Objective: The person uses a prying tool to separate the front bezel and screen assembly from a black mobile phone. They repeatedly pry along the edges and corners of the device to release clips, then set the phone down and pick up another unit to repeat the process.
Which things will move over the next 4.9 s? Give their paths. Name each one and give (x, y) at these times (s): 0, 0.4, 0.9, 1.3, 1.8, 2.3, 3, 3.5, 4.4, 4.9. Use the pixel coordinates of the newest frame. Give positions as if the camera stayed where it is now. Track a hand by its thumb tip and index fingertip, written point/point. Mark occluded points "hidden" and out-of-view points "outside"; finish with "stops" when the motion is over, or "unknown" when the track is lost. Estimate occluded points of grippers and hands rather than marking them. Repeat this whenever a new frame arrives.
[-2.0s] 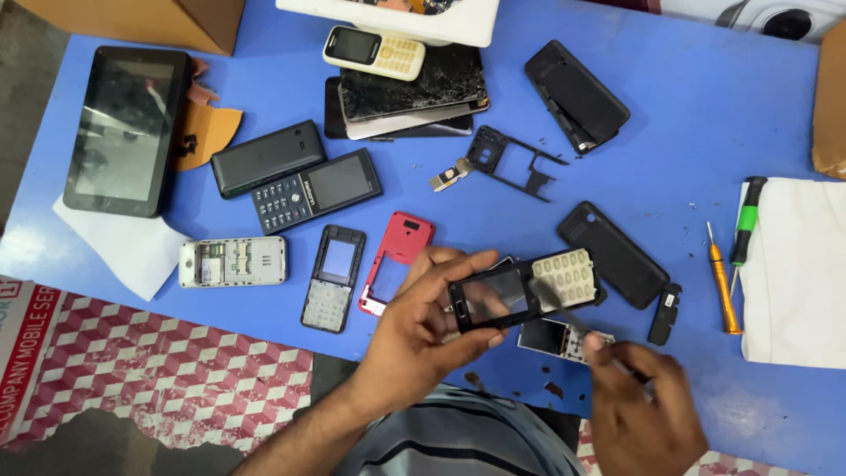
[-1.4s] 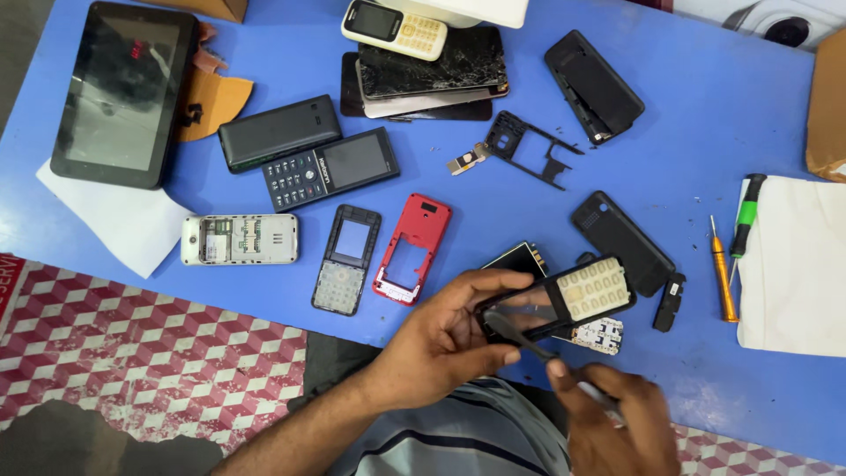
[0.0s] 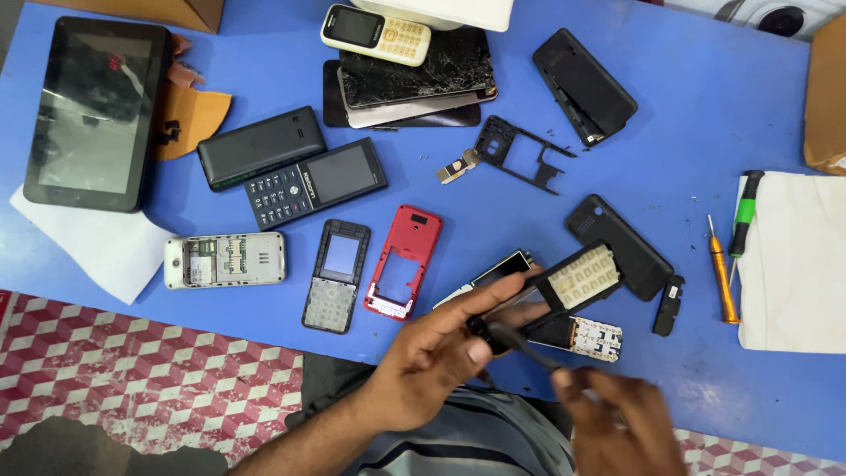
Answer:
black phone front housing with keypad: (545, 296) (539, 296) (532, 293) (536, 298) (503, 302) (480, 295) (460, 312) (456, 315) (454, 320) (452, 305)
dark gray brush-like prying tool: (558, 370) (596, 345) (531, 373) (537, 375) (547, 362) (524, 358) (550, 350) (536, 361) (506, 381) (517, 372)
left hand: (483, 342)/(515, 281) (470, 325)/(514, 284) (452, 321)/(502, 283) (450, 322)/(498, 280) (439, 312)/(477, 287) (440, 330)/(486, 259) (447, 321)/(478, 274) (441, 303)/(470, 278) (435, 310)/(468, 271) (432, 294)/(462, 256)
right hand: (577, 393)/(563, 371) (590, 364)/(592, 346) (570, 387)/(559, 365) (562, 394)/(545, 370) (559, 384)/(546, 359) (534, 372)/(530, 359) (545, 374)/(538, 358) (527, 382)/(525, 372) (526, 398)/(512, 377) (550, 396)/(531, 371)

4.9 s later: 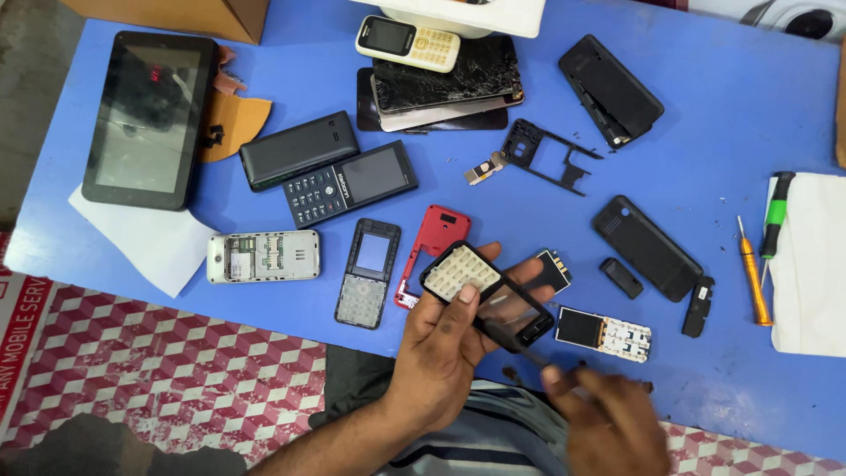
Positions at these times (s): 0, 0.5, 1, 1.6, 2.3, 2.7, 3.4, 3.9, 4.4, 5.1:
black phone front housing with keypad: (486, 296) (497, 298) (493, 297) (495, 312) (507, 318) (504, 310) (501, 319) (512, 338) (495, 321) (494, 316)
dark gray brush-like prying tool: (547, 368) (548, 369) (583, 367) (599, 347) (601, 365) (609, 370) (592, 363) (589, 360) (593, 378) (571, 371)
left hand: (467, 284)/(496, 249) (477, 289)/(508, 254) (476, 291)/(502, 252) (485, 307)/(502, 267) (490, 312)/(520, 285) (489, 310)/(506, 275) (490, 317)/(491, 281) (500, 337)/(505, 304) (480, 318)/(485, 288) (477, 319)/(495, 281)
right hand: (580, 393)/(562, 366) (562, 389)/(555, 366) (623, 398)/(600, 368) (609, 378)/(592, 357) (590, 388)/(596, 377) (615, 395)/(600, 368) (598, 384)/(589, 365) (620, 395)/(597, 361) (649, 419)/(616, 380) (596, 393)/(590, 380)

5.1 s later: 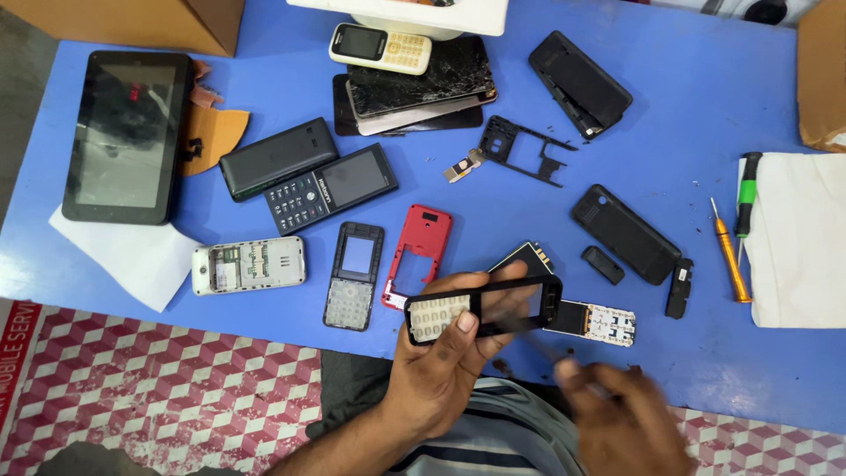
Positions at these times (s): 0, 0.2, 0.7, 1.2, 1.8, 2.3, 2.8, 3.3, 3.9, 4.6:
black phone front housing with keypad: (481, 309) (478, 308) (479, 308) (491, 316) (499, 335) (495, 367) (480, 385) (489, 382) (495, 361) (499, 372)
dark gray brush-like prying tool: (560, 360) (540, 370) (590, 351) (599, 350) (576, 362) (593, 390) (626, 398) (619, 399) (622, 373) (604, 380)
left hand: (464, 313)/(481, 275) (462, 313)/(483, 275) (463, 318)/(486, 279) (474, 322)/(502, 280) (483, 336)/(517, 299) (482, 367)/(517, 332) (464, 388)/(496, 346) (471, 376)/(498, 337) (485, 358)/(516, 321) (485, 367)/(517, 332)
right hand: (587, 380)/(579, 367) (567, 379)/(566, 372) (596, 384)/(584, 367) (621, 366)/(617, 357) (606, 365)/(612, 367) (604, 390)/(611, 401) (670, 419)/(657, 414) (645, 406)/(643, 422) (634, 381)/(638, 403) (622, 389)/(608, 392)

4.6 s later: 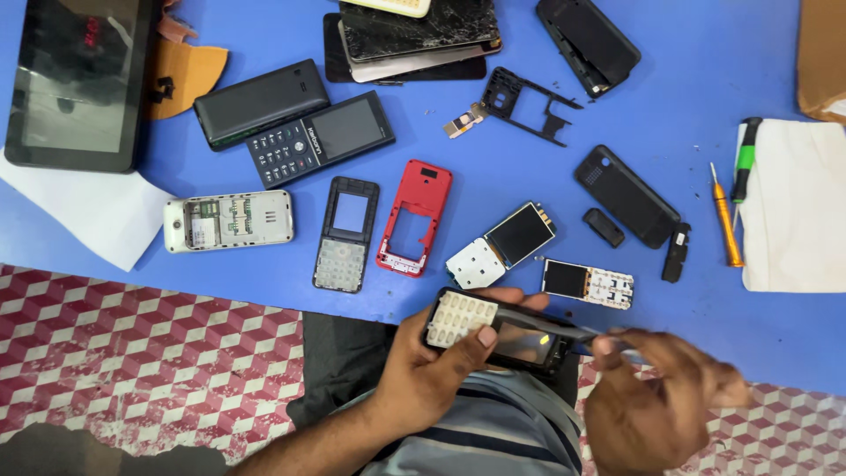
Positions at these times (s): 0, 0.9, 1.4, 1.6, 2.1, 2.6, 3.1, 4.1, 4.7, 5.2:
black phone front housing with keypad: (497, 332) (514, 287) (519, 271) (506, 257) (489, 226) (470, 219) (462, 213) (501, 243) (497, 246) (511, 257)
dark gray brush-like prying tool: (596, 340) (635, 312) (590, 288) (607, 271) (530, 280) (523, 302) (512, 329) (573, 297) (581, 287) (629, 258)
left hand: (483, 326)/(514, 292) (494, 305)/(476, 271) (500, 289)/(514, 220) (490, 278)/(512, 223) (458, 236)/(488, 185) (428, 230)/(477, 176) (448, 241)/(461, 180) (485, 270)/(493, 199) (479, 267)/(485, 201) (488, 276)/(505, 208)
right hand: (612, 348)/(601, 350) (627, 322)/(630, 331) (602, 298)/(612, 295) (608, 282)/(615, 280) (535, 300)/(541, 281) (535, 326)/(531, 308) (547, 345)/(552, 325) (588, 319)/(586, 310) (597, 306)/(597, 292) (651, 283)/(656, 283)

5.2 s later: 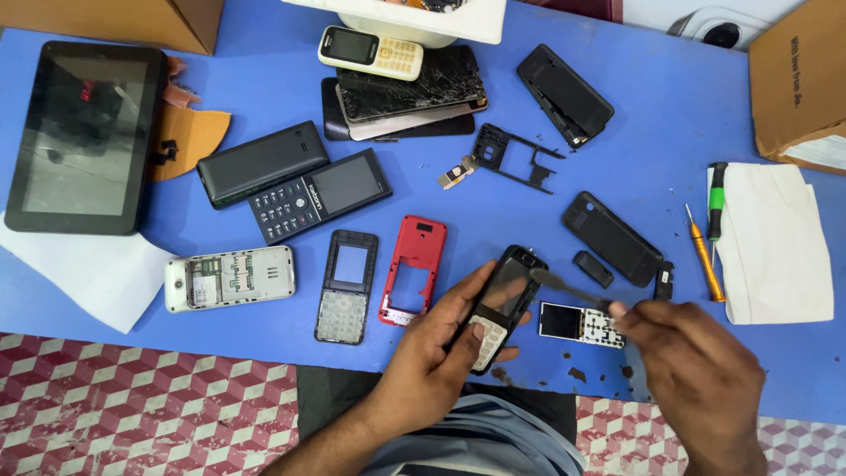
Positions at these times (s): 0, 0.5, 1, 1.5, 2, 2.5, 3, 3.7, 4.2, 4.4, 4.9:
black phone front housing with keypad: (500, 311) (497, 313) (504, 319) (508, 334) (505, 330) (503, 326) (512, 336) (508, 325) (506, 319) (501, 320) (488, 308)
dark gray brush-like prying tool: (607, 305) (614, 304) (571, 315) (622, 295) (609, 304) (633, 325) (618, 315) (610, 335) (600, 345) (572, 362) (546, 361)
left hand: (479, 330)/(491, 264) (478, 327)/(490, 264) (480, 334)/(502, 269) (479, 338)/(510, 279) (481, 330)/(504, 276) (483, 334)/(505, 276) (485, 340)/(515, 280) (484, 339)/(504, 278) (478, 330)/(499, 275) (477, 329)/(497, 276) (469, 326)/(483, 265)
right hand: (628, 329)/(633, 330) (627, 333)/(630, 329) (598, 336)/(601, 322) (636, 303)/(642, 300) (656, 329)/(649, 318) (639, 329)/(649, 331) (634, 326)/(644, 321) (623, 356)/(631, 372) (599, 360)/(621, 382) (592, 363)/(615, 383) (575, 365)/(587, 364)

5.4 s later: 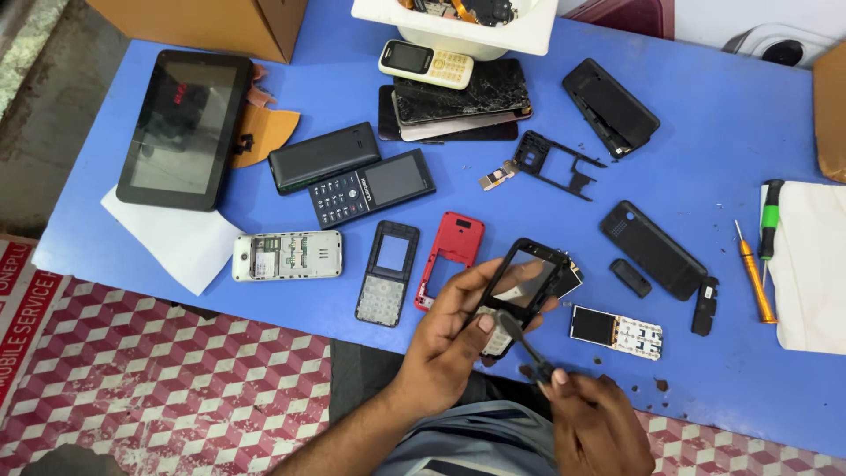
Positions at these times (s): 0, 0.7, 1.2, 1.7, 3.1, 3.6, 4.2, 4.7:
black phone front housing with keypad: (516, 300) (522, 299) (528, 302) (535, 311) (539, 324) (540, 336) (553, 333) (534, 300)
dark gray brush-like prying tool: (545, 368) (611, 342) (608, 350) (613, 341) (653, 351) (590, 346) (644, 349) (603, 345)
left hand: (493, 318)/(505, 261) (495, 313)/(510, 267) (510, 323)/(523, 268) (513, 329)/(523, 266) (513, 320)/(530, 281) (518, 337)/(567, 320) (525, 339)/(570, 330) (521, 318)/(542, 290)
right hand: (561, 381)/(565, 374) (612, 359)/(620, 361) (616, 362)/(633, 365) (618, 354)/(631, 360) (666, 361)/(667, 354) (602, 364)/(602, 344) (644, 360)/(664, 349) (610, 372)/(612, 357)

